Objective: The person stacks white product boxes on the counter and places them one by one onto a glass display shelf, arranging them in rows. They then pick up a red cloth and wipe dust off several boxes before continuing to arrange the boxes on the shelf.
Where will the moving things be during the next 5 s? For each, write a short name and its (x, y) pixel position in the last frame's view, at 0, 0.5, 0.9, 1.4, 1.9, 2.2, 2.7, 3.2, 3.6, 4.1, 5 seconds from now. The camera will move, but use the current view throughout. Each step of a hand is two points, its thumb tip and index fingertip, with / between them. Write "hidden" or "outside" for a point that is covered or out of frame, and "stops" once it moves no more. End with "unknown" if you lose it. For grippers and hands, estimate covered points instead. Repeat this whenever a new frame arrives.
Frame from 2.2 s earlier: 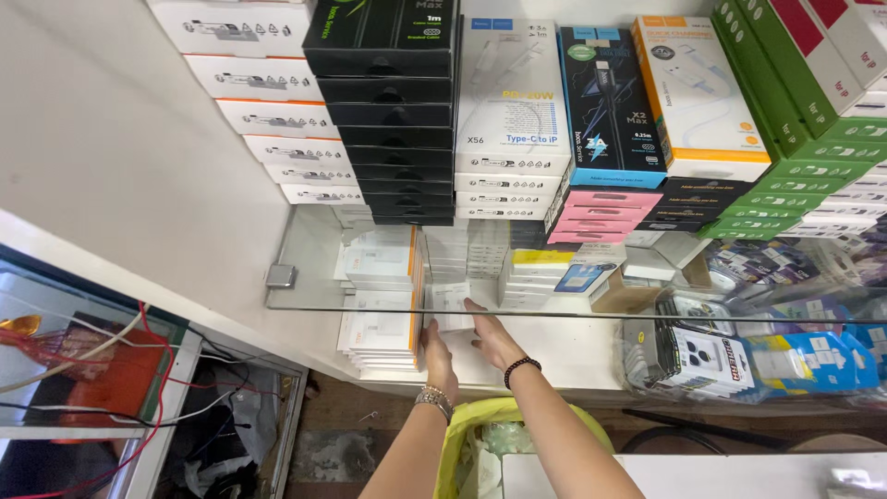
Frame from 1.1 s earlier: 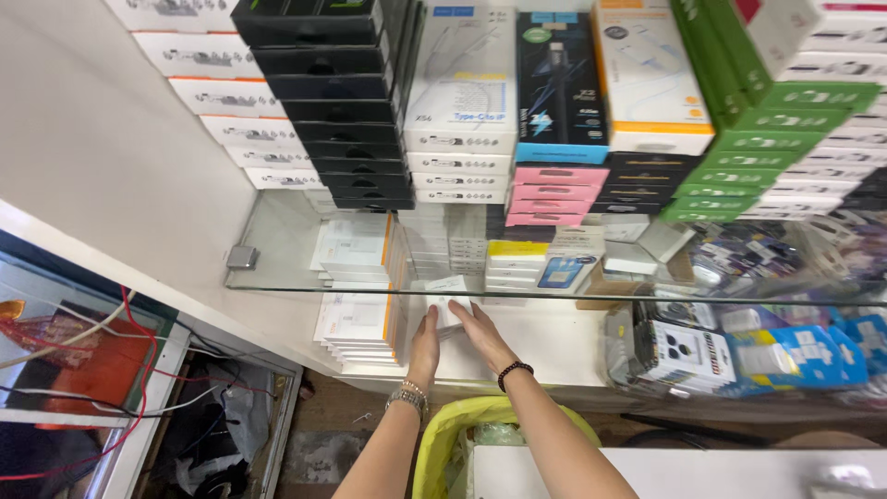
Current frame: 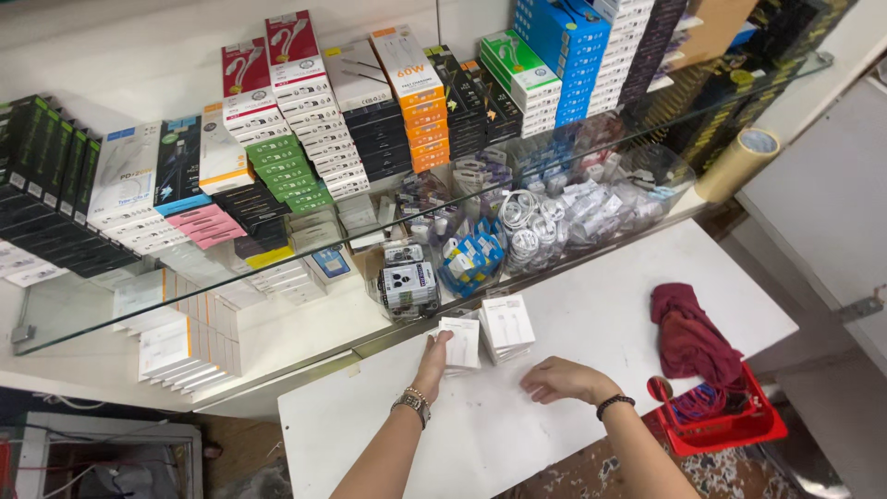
stack of small white cable boxes: (459, 344) (474, 333) (512, 312) (530, 311) stops
stack of small white cable boxes: (507, 326) (514, 320) (550, 294) (567, 295) stops
tall stack of white boxes with orange edges: (180, 351) (180, 351) (180, 351) (180, 351) (180, 351) (180, 351) (180, 351) (183, 358) (197, 355) (227, 348) (469, 338)
left hand: (449, 333)/(432, 336) (455, 317)/(463, 324) (492, 299)/(502, 304) (445, 281)/(439, 284) (323, 301)/(331, 299) (234, 336)/(246, 333) (174, 397)/(208, 395) (200, 389)/(224, 378) (207, 393)/(222, 389) (203, 373)/(222, 369) (417, 342)/(445, 344)
right hand: (528, 375)/(525, 386) (527, 292)/(502, 301) (560, 268)/(539, 279) (538, 216)/(529, 214) (355, 299)/(354, 291) (287, 332)/(290, 329) (227, 332)/(257, 330) (205, 337)/(226, 332) (213, 329)/(228, 331) (259, 316)/(264, 324) (487, 330)/(498, 328)

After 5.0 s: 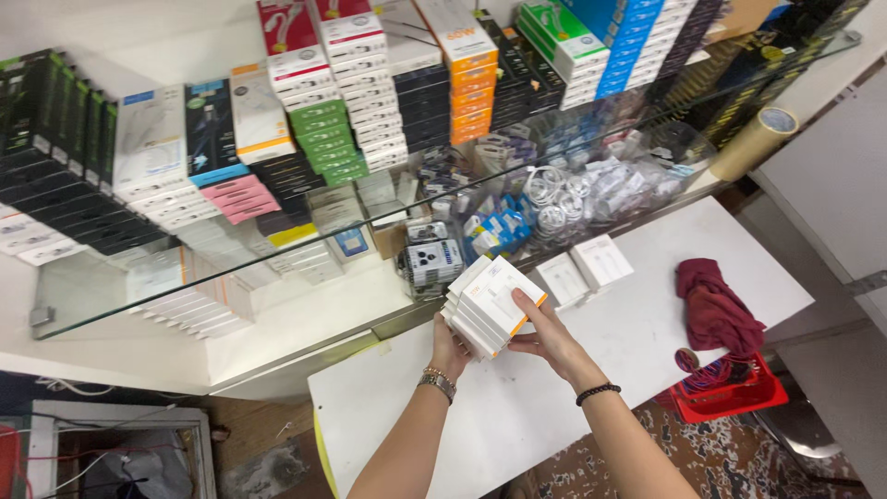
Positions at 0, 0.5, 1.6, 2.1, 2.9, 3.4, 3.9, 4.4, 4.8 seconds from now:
tall stack of white boxes with orange edges: (493, 304) (511, 289) (543, 283) stops
stack of white boxes with orange edges: (159, 277) (159, 277) (159, 277) (165, 277) (161, 308) (299, 318) (483, 318) stops
left hand: (436, 311)/(463, 313) (466, 279)/(497, 286) (195, 307)/(218, 316) (172, 282)/(206, 276) (189, 323)/(206, 311) (305, 318)/(304, 319) (473, 311)/(465, 303) (417, 295)/(397, 299) (304, 307)/(292, 327)
right hand: (519, 293)/(524, 292) (535, 291)/(552, 280) (280, 306)/(290, 293) (204, 266)/(225, 265) (189, 296)/(208, 281) (326, 306)/(354, 302) (509, 304)/(521, 291) (429, 296)/(432, 281) (334, 322)/(340, 306)

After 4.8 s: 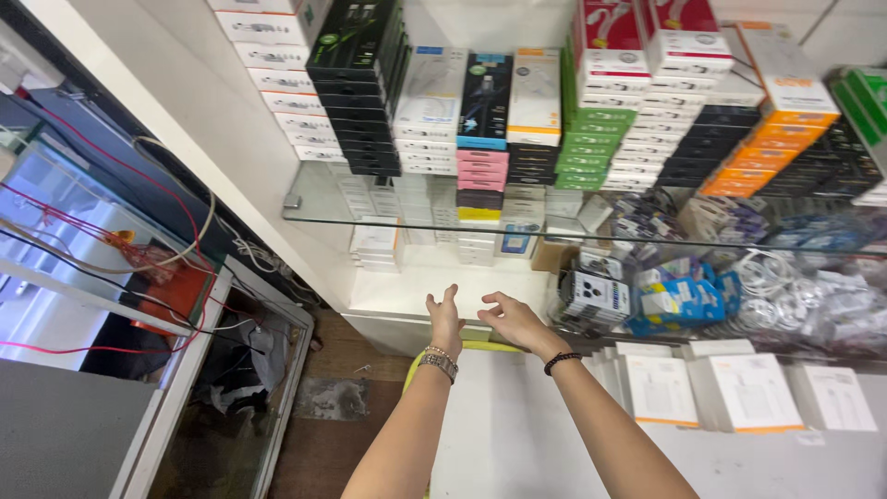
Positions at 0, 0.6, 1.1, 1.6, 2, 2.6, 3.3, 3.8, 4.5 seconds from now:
stack of white boxes with orange edges: (377, 241) (377, 241) (383, 243) (394, 270) (442, 282) (573, 369) (575, 367) (587, 370) (587, 370)
left hand: (455, 286)/(430, 296) (387, 245)/(379, 275) (387, 256)/(375, 262) (398, 281)/(375, 277) (431, 282)/(418, 286) (557, 351)/(535, 337) (552, 345)/(547, 335) (446, 271)/(443, 269) (368, 211)/(374, 207)
right hand: (480, 314)/(486, 300) (406, 236)/(421, 245) (399, 245)/(417, 246) (413, 258)/(412, 264) (462, 285)/(466, 290) (590, 420)/(588, 428) (563, 405)/(568, 421) (479, 310)/(476, 311) (375, 208)/(380, 176)

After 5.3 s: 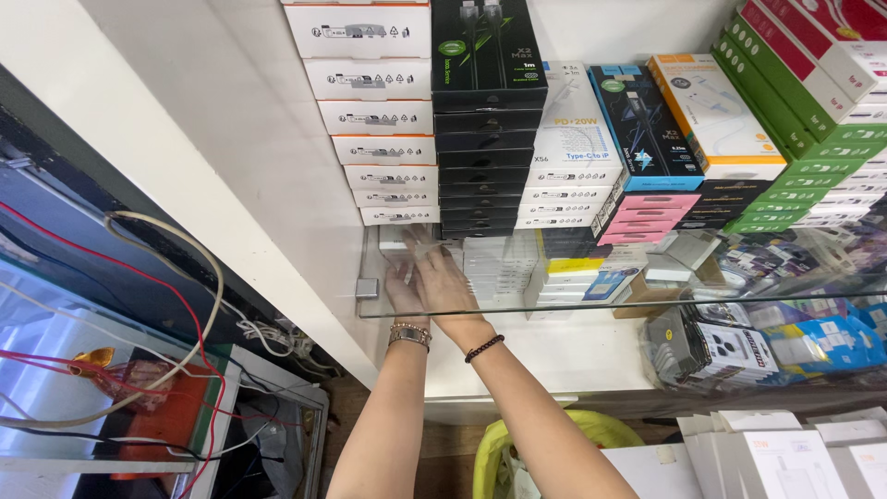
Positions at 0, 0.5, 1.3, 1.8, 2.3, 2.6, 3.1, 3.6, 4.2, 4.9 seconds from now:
stack of boxes picturing a white adapter: (403, 252) (413, 264) (649, 450) (712, 476) (722, 473) stops
stack of boxes picturing a black adapter: hidden hidden hidden hidden hidden (444, 262) (444, 262) (447, 266) (442, 268) (449, 314)
left hand: (391, 262)/(407, 253) (390, 285)/(414, 267) (551, 423)/(576, 429) (611, 422)/(620, 429) (472, 349)/(470, 352) (420, 309)/(423, 321) (427, 273)/(438, 273) (423, 257)/(436, 251) (401, 269)/(438, 271) (429, 321)/(450, 315)
right hand: (421, 279)/(408, 234) (429, 302)/(421, 261) outside/(673, 473) outside/(723, 488) (567, 401)/(565, 383) (488, 340)/(490, 314) (478, 325)/(479, 301) (473, 292)/(461, 262) (459, 283)/(451, 246) (456, 351)/(465, 329)

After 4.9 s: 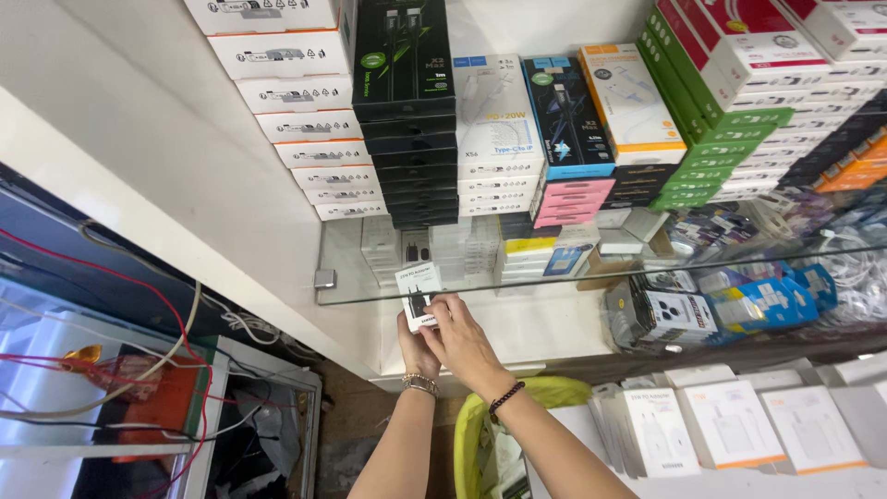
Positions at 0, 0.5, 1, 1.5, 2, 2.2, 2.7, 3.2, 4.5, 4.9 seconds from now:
stack of boxes picturing a black adapter: (420, 295) (528, 391) (560, 413) (564, 416) (585, 434) (594, 430) stops
stack of boxes picturing a black adapter: (416, 251) (416, 251) (416, 251) (416, 251) (416, 251) (416, 251) (416, 251) (418, 253) (448, 327) (592, 406)
left hand: (403, 302)/(423, 296) (491, 399)/(500, 389) (520, 399)/(528, 403) (519, 392)/(523, 398) (515, 374)/(507, 381) (466, 355)/(466, 361) (408, 293)/(410, 303) (414, 267)/(416, 265) (437, 343)/(450, 339) (530, 372)/(540, 356)
right hand: (423, 329)/(431, 308) (556, 450)/(554, 410) (587, 482)/(582, 441) (579, 456)/(586, 436) (565, 437)/(574, 417) (503, 409)/(502, 385) (442, 319)/(448, 293) (432, 296)/(423, 262) (436, 328)/(482, 296) (576, 395)/(580, 351)

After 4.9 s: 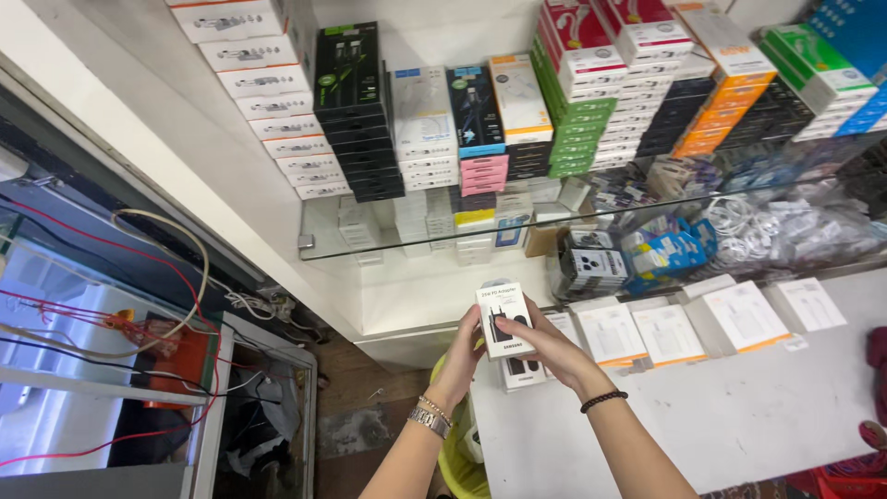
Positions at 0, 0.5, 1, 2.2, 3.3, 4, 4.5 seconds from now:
stack of boxes picturing a black adapter: (504, 319) (553, 445) (531, 417) hidden hidden hidden (541, 433)
stack of small white adapter boxes: (359, 226) (359, 226) (359, 226) (359, 226) (367, 223) (371, 231) (459, 293)
left hand: (473, 311)/(487, 305) (522, 424)/(489, 389) (510, 395)/(505, 383) (361, 259)/(365, 257) (361, 226)/(369, 225) (367, 239)/(370, 246) (446, 294)/(435, 286)
right hand: (504, 321)/(516, 296) (561, 444)/(542, 383) (535, 415)/(521, 391) (373, 235)/(385, 216) (388, 219)/(380, 217) (386, 236)/(387, 240) (468, 298)/(469, 286)

